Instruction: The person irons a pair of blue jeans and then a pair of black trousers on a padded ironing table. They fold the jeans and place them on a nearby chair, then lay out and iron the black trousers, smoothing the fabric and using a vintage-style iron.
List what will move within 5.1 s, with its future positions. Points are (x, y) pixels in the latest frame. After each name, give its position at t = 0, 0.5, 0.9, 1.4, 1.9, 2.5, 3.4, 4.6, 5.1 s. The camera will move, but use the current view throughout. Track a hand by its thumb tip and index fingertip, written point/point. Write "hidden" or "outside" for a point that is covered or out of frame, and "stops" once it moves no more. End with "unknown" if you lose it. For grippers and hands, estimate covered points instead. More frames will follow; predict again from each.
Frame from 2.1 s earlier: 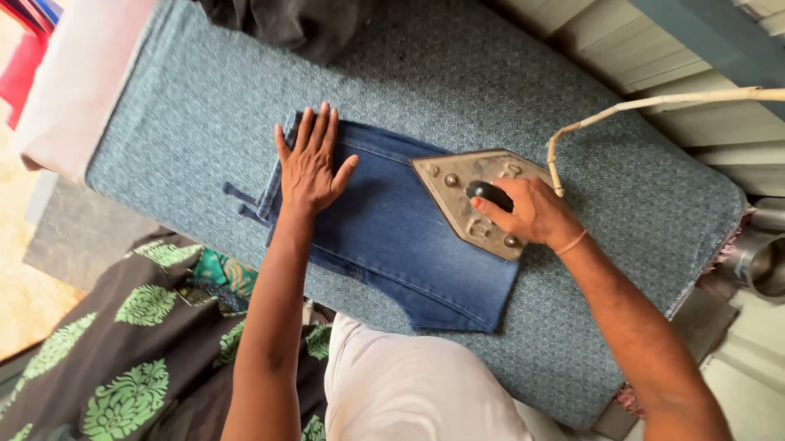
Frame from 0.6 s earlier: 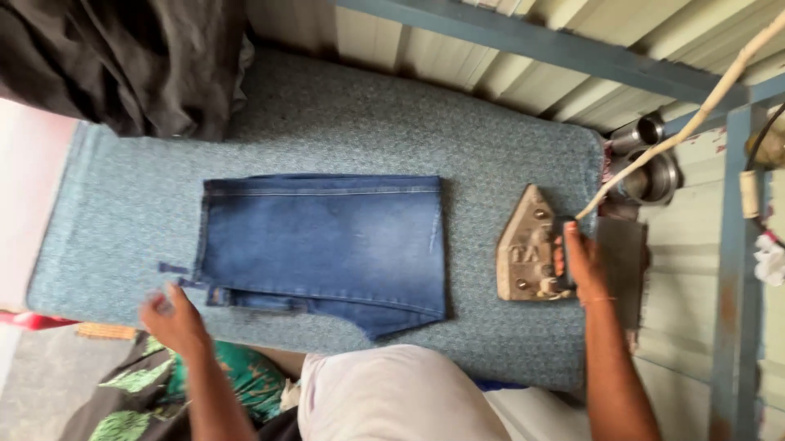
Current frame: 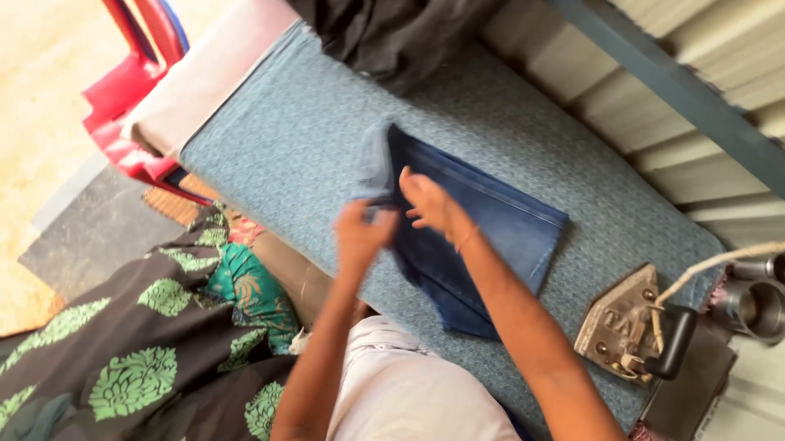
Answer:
blue jeans: (460, 233) (549, 185) (577, 196) (453, 271) (516, 289) (513, 292) (510, 294) (433, 265) (429, 265)
left hand: (392, 214)/(380, 205) (416, 224)/(412, 217) (372, 206)/(383, 207) (344, 253)/(346, 239) (452, 315)/(467, 288) (502, 283)/(496, 241) (502, 260)/(484, 254) (417, 284)/(397, 248) (394, 305)/(369, 295)
right hand: (402, 187)/(400, 188) (565, 206)/(562, 167) (749, 266)/(752, 249) (555, 302)/(573, 288) (523, 289)/(487, 271) (528, 325)/(526, 313) (543, 321)/(549, 314) (466, 286)/(485, 263) (486, 287)/(504, 278)

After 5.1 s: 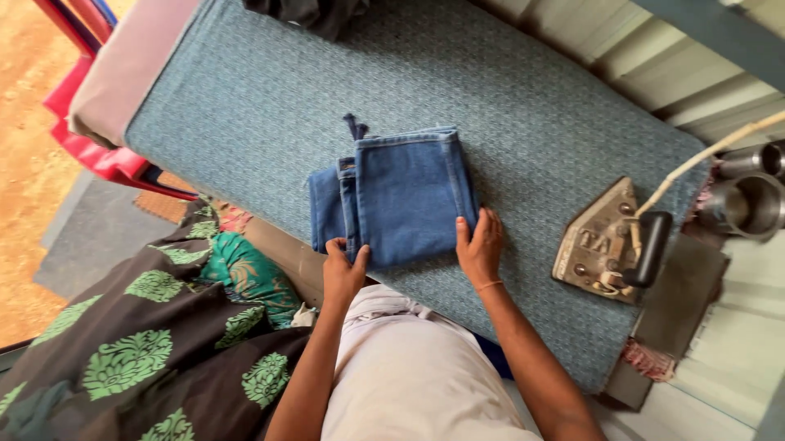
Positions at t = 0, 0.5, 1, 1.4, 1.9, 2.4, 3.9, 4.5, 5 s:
metal iron with black handle: (607, 243) (607, 243) (607, 243) (595, 247) (538, 331) (455, 237) (406, 175) stops
left hand: (371, 248)/(348, 243) (365, 259)/(339, 251) (357, 249)/(336, 247) (358, 249)/(339, 247) (362, 252)/(360, 256) (374, 255)/(367, 269) (361, 239)/(361, 250) (368, 275)/(348, 256) (338, 315)/(319, 293)
right hand: (460, 216)/(479, 206) (482, 234)/(503, 211) (635, 288)/(658, 279) (635, 227)/(620, 235) (575, 318)/(560, 333) (477, 226)/(470, 248) (517, 305)/(540, 283) (461, 213)/(459, 188) (390, 148)/(397, 162)

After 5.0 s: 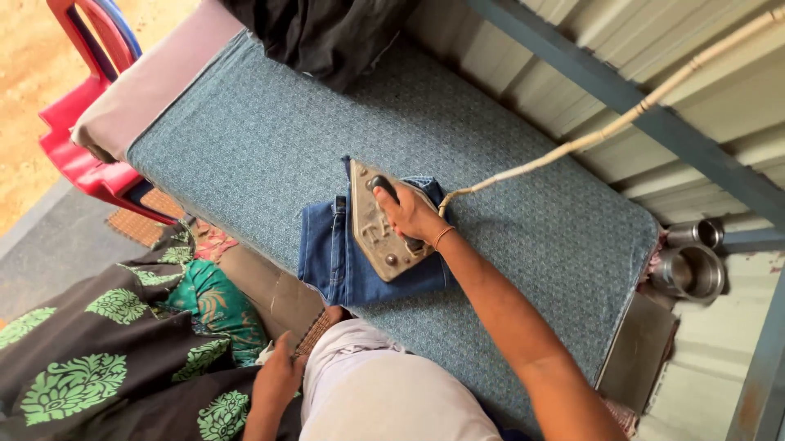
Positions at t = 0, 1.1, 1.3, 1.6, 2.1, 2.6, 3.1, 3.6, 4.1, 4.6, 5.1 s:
blue jeans: (365, 251) (365, 251) (365, 251) (359, 239) (182, 132) (164, 87) (159, 91) (161, 92) (166, 106) (155, 92) (155, 92)
metal iron with black handle: (390, 220) (526, 344) (547, 299) (575, 241) stops
left hand: (303, 356)/(286, 331) (335, 306)/(337, 308) (342, 299)/(336, 301) (317, 266)/(306, 262) (135, 81)/(122, 64) (172, 69)/(137, 43) (104, 121)/(51, 116) (112, 119)/(124, 128) (147, 154)/(147, 154) (135, 167)/(111, 169) outside
right hand: (377, 193)/(381, 207) (567, 340)/(545, 352) (589, 283)/(568, 299) (592, 248)/(608, 250) (460, 297)/(471, 292) (407, 287)/(421, 280) (386, 263)/(398, 257) (372, 246)/(384, 244) (364, 248)/(374, 242) (377, 264)/(376, 276) (380, 259)/(371, 277)

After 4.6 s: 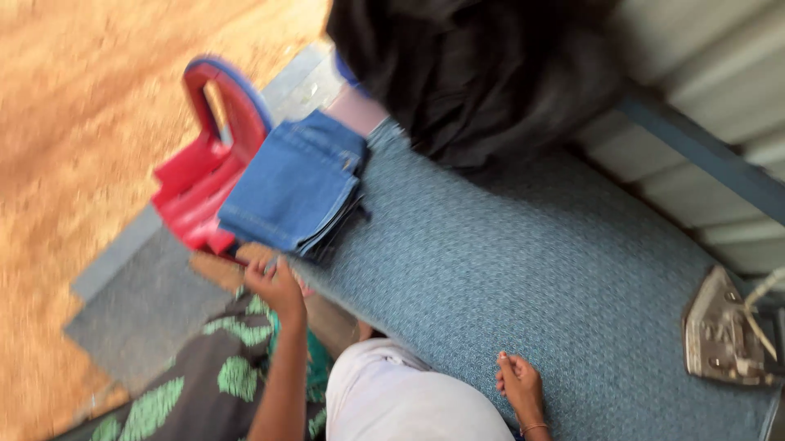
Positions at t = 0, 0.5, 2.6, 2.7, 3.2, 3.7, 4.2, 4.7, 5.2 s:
black trousers: (472, 74) (472, 74) (483, 264) (492, 265) (499, 268) (533, 403) outside outside (531, 434)
left hand: (281, 257)/(257, 256) (401, 47)/(382, 43) (436, 85)/(428, 56) (440, 155)/(443, 144) (517, 323)/(523, 312) outside outside outside (432, 355)/(436, 345)
right hand: (502, 352)/(497, 361) (503, 346)/(492, 363) (547, 394)/(556, 400) (554, 386)/(572, 388) (527, 422)/(541, 400) (544, 353)/(551, 325) (436, 413)/(429, 386) outside outside

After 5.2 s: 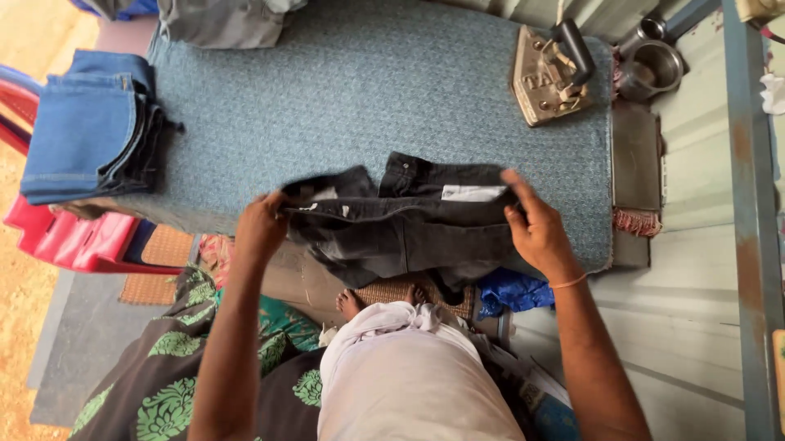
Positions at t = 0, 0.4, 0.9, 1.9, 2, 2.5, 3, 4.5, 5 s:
black trousers: (399, 227) (406, 246) (422, 123) (376, 119) (373, 120) (381, 110) (392, 120) (426, 122) (377, 122)
left hand: (290, 210)/(287, 200) (311, 242)/(296, 237) outside (301, 259)/(292, 258) (304, 284)/(292, 283) (373, 287)/(380, 284) (433, 173)/(447, 178) (572, 358)/(596, 336) (255, 224)/(231, 212)
right hand: (509, 210)/(514, 174) (509, 262)/(523, 252) (685, 2)/outside (483, 289)/(499, 290) (479, 309)/(496, 309) (435, 321)/(442, 301) (504, 288)/(500, 270) (599, 339)/(609, 317) (598, 299)/(594, 292)

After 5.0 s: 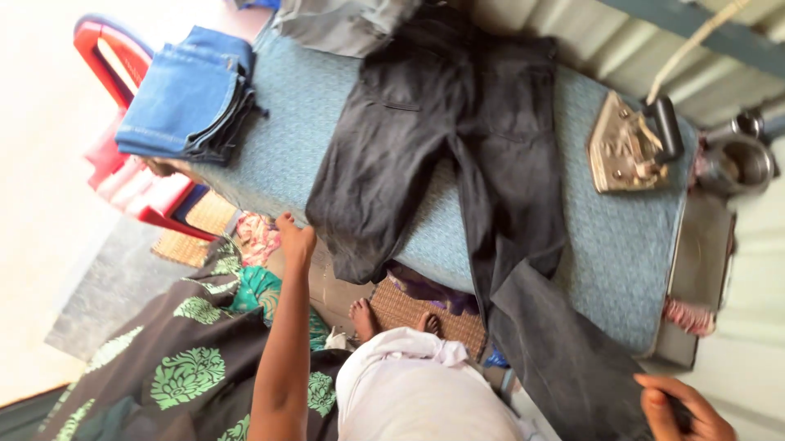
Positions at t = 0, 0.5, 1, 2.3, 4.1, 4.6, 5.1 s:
black trousers: (451, 153) (448, 157) (461, 171) (552, 215) (555, 263) (540, 280) (535, 298)
left hand: (310, 219)/(290, 202) (356, 315)/(349, 309) (368, 356)/(363, 346) (575, 346)/(600, 309) (420, 109)/(432, 105) (561, 116)/(565, 120) (537, 130)/(551, 140)
right hand: (642, 392)/(639, 382) (395, 307)/(383, 282) (432, 288)/(413, 283) (625, 339)/(636, 316) unknown

